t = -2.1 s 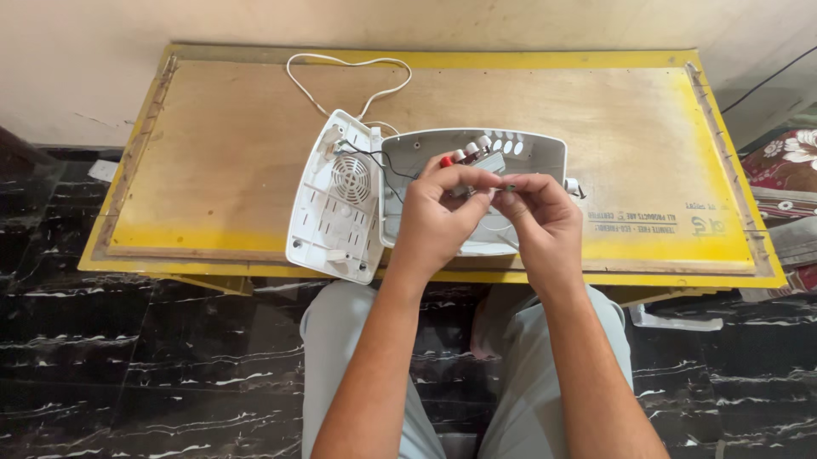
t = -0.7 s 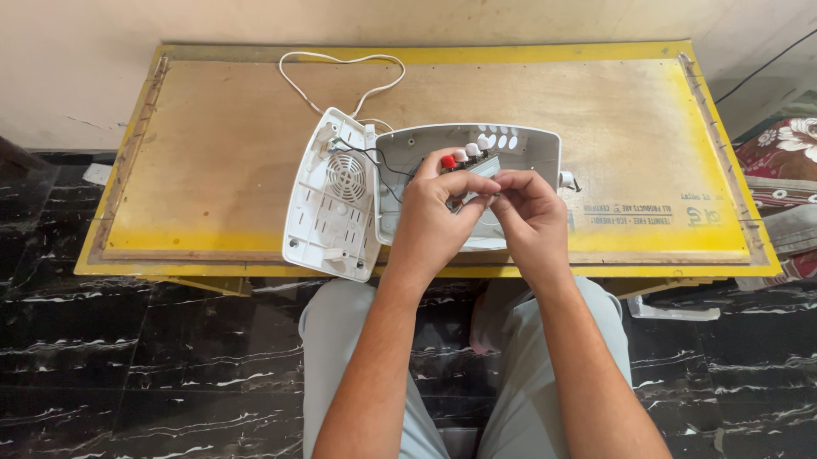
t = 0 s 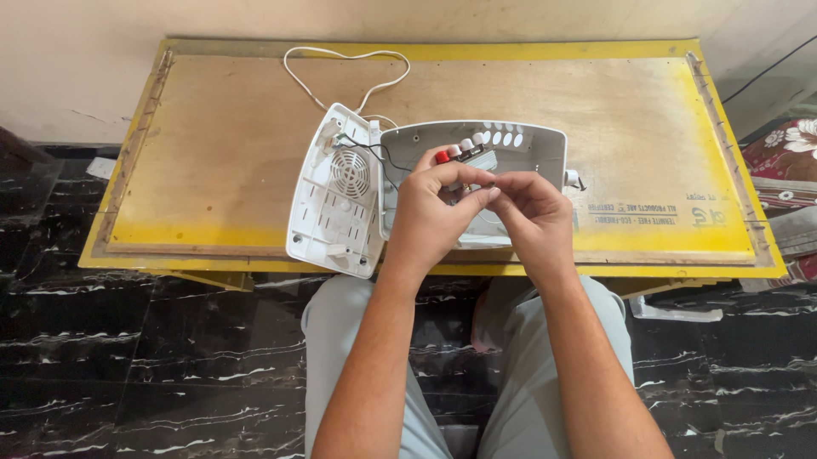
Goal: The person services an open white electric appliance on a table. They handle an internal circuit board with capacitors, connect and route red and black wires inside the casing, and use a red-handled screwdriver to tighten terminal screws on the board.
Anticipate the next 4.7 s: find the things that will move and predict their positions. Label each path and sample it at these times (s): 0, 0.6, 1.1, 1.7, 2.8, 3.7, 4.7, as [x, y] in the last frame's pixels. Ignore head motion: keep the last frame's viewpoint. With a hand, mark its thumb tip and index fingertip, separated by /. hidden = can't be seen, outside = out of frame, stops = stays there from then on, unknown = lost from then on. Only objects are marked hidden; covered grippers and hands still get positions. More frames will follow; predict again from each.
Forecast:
push-button switch board with red and white buttons: [472, 159] [473, 158] [468, 157] [484, 153] [489, 155] [441, 149] [465, 167]
red wire with green connector: hidden hidden [480, 204] [478, 205] [479, 206] [503, 179] [474, 210]
left hand: [492, 192]/[488, 177] [493, 190]/[489, 178] [474, 170]/[482, 144] [467, 166]/[438, 102] [474, 170]/[449, 108] [424, 151]/[420, 113] [487, 176]/[484, 150]
right hand: [494, 193]/[494, 185] [493, 195]/[493, 182] [494, 197]/[496, 189] [489, 198]/[491, 192] [486, 199]/[486, 195] [520, 186]/[509, 163] [491, 195]/[488, 187]

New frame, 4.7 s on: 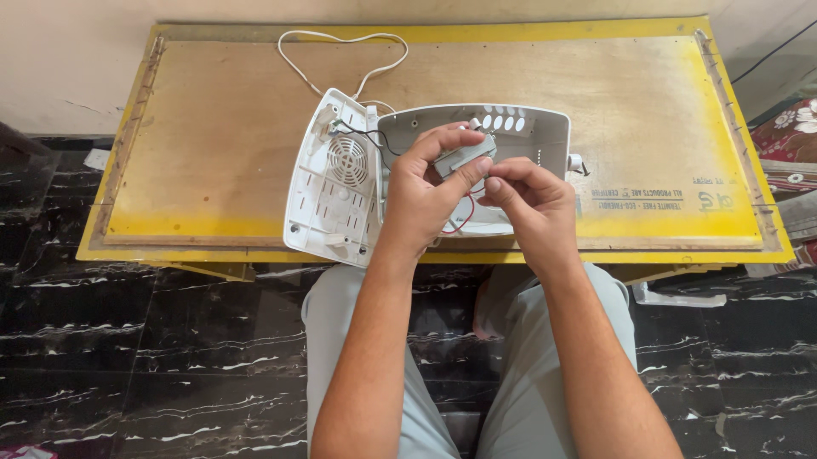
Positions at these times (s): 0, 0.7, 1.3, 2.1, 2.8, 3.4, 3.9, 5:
push-button switch board with red and white buttons: [465, 153] [473, 148] [471, 148] [467, 153] [464, 151] [461, 148] [421, 127] [431, 127]
red wire with green connector: [475, 198] [490, 185] [488, 186] [487, 187] [486, 188] [496, 180] [479, 160] [482, 159]
left hand: [488, 161]/[484, 135] [472, 153]/[444, 95] [473, 156]/[456, 102] [483, 156]/[471, 108] [475, 152]/[453, 103] [464, 147]/[444, 108] [420, 132]/[394, 99] [434, 140]/[434, 121]
right hand: [492, 182]/[489, 173] [499, 176]/[496, 170] [497, 179]/[495, 173] [494, 183]/[492, 177] [497, 180]/[493, 173] [524, 166]/[510, 167] [570, 160]/[558, 162] [543, 166]/[530, 157]

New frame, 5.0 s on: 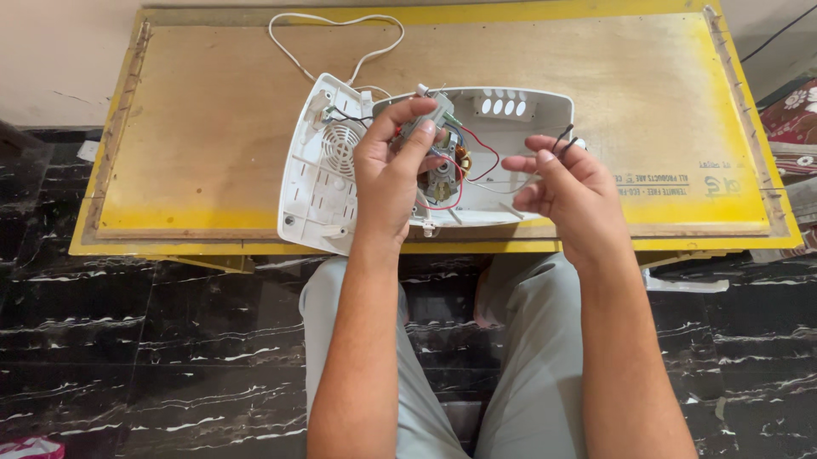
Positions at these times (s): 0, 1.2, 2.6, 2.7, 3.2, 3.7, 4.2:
push-button switch board with red and white buttons: [429, 112] [463, 123] [459, 130] [466, 126] [475, 133] stops
red wire with green connector: [483, 145] [491, 149] [491, 151] [493, 150] [483, 179] [485, 180] [491, 176]
short black jumper wire: [562, 145] [500, 163] [489, 163] [494, 161] [498, 152] [495, 156] [504, 153]
left hand: [432, 126]/[432, 106] [466, 144]/[470, 130] [475, 145]/[473, 120] [469, 142]/[474, 131] [483, 158]/[483, 148] [480, 164]/[482, 157] [464, 134]/[475, 118]
right hand: [545, 151]/[531, 142] [496, 173]/[494, 158] [491, 177]/[499, 165] [492, 173]/[498, 165] [506, 163]/[502, 155] [505, 162]/[507, 151] [512, 157]/[509, 144]

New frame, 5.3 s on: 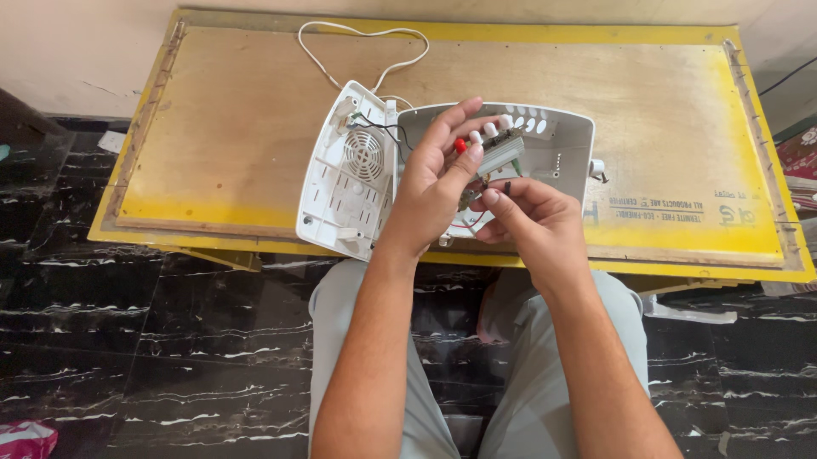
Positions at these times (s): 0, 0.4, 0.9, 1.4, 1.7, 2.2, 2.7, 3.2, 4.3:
push-button switch board with red and white buttons: [495, 149] [493, 149] [495, 151] [491, 152] [494, 151] [500, 152] [493, 146] [477, 138] [486, 144]
short black jumper wire: [497, 189] [498, 188] [499, 187] [501, 183] [503, 182] [511, 182] [506, 174] [495, 170] [496, 179]
left hand: [478, 146]/[479, 101] [476, 145]/[480, 102] [481, 147]/[488, 110] [479, 153]/[484, 107] [481, 151]/[484, 103] [490, 160]/[483, 108] [486, 153]/[466, 105] [475, 141]/[468, 111] [497, 157]/[490, 116]
right hand: [492, 195]/[486, 192] [491, 193]/[484, 192] [492, 193]/[485, 190] [491, 190]/[493, 187] [492, 190]/[501, 183] [498, 189]/[516, 187] [504, 187]/[518, 182] [514, 183]/[504, 168] [502, 189]/[501, 180]

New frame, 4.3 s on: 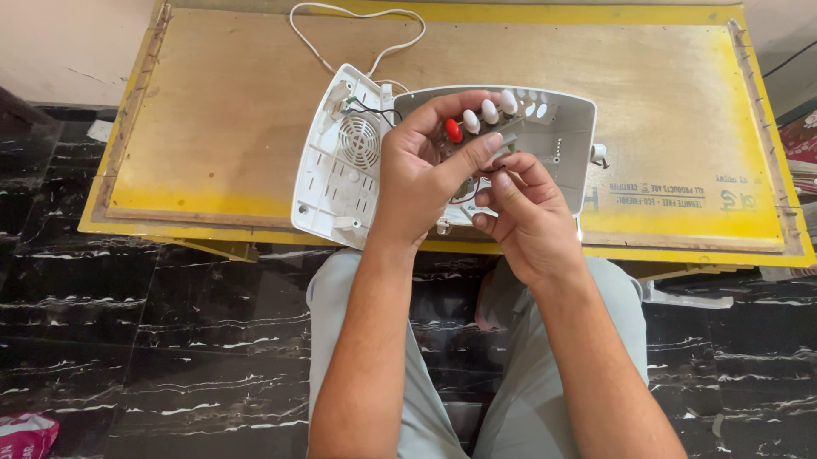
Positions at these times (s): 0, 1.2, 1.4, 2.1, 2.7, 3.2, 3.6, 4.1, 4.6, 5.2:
push-button switch board with red and white buttons: [485, 129] [482, 127] [481, 127] [483, 128] [492, 134] [500, 137] [481, 125] [475, 130] [501, 154] [510, 165]
red wire with green connector: [508, 149] [507, 153] [508, 154] [508, 155] [523, 164] [532, 166] [514, 155] [513, 164] [522, 182] [523, 200]
short black jumper wire: [495, 166] [488, 161] [487, 161] [488, 160] [499, 164] [505, 176] [487, 163] [479, 167] [495, 185] [500, 190]
left hand: [496, 142]/[489, 100] [488, 130]/[479, 95] [486, 130]/[477, 94] [489, 129]/[479, 99] [503, 134]/[494, 104] [509, 137]/[499, 108] [470, 117]/[468, 93] [458, 118]/[455, 104] [484, 134]/[478, 138] [490, 141]/[499, 141]
right hand: [501, 176]/[500, 167] [497, 172]/[493, 168] [497, 172]/[494, 169] [497, 171]/[493, 170] [511, 171]/[506, 168] [518, 167]/[513, 162] [507, 169]/[495, 162] [539, 161]/[531, 156] [532, 175]/[547, 129] [528, 186]/[531, 145]

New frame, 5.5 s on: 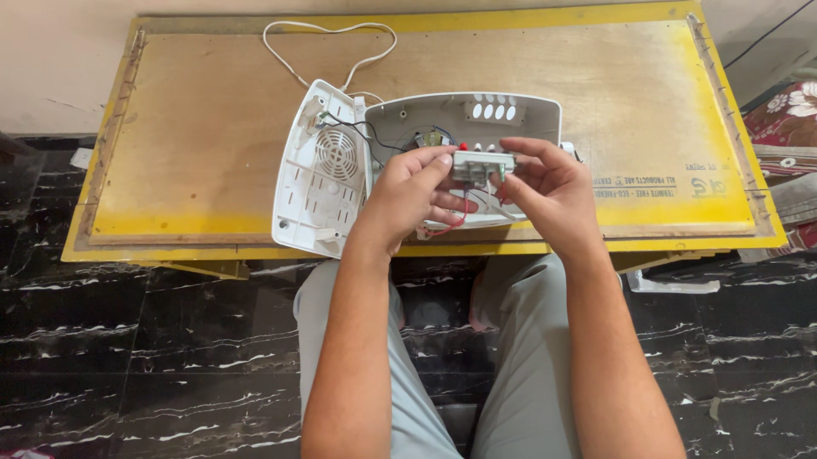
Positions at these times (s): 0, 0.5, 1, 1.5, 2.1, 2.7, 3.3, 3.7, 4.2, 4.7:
push-button switch board with red and white buttons: [483, 164] [486, 157] [492, 148] [486, 147] [490, 130] [494, 129] [491, 121] stops
red wire with green connector: [502, 198] [504, 192] [508, 184] [504, 173] [509, 165] [513, 159] [511, 149] stops
short black jumper wire: [477, 186] [483, 179] [487, 170] [482, 165] hidden hidden hidden hidden hidden hidden
left hand: [448, 158]/[465, 152] [464, 181]/[456, 141] [473, 171]/[460, 133] [479, 180]/[455, 132] [483, 145]/[470, 136] [488, 148]/[470, 135] [480, 153]/[468, 114] [479, 153]/[470, 124] [472, 159]/[475, 118] [473, 160]/[474, 121]
right hand: [501, 179]/[504, 144] [506, 176]/[508, 139] [512, 166]/[529, 133] [510, 165]/[518, 144] [497, 148]/[507, 138] [495, 151]/[518, 136] [489, 161]/[509, 137] [487, 163]/[510, 132] [481, 172]/[509, 132] [488, 168]/[516, 132]

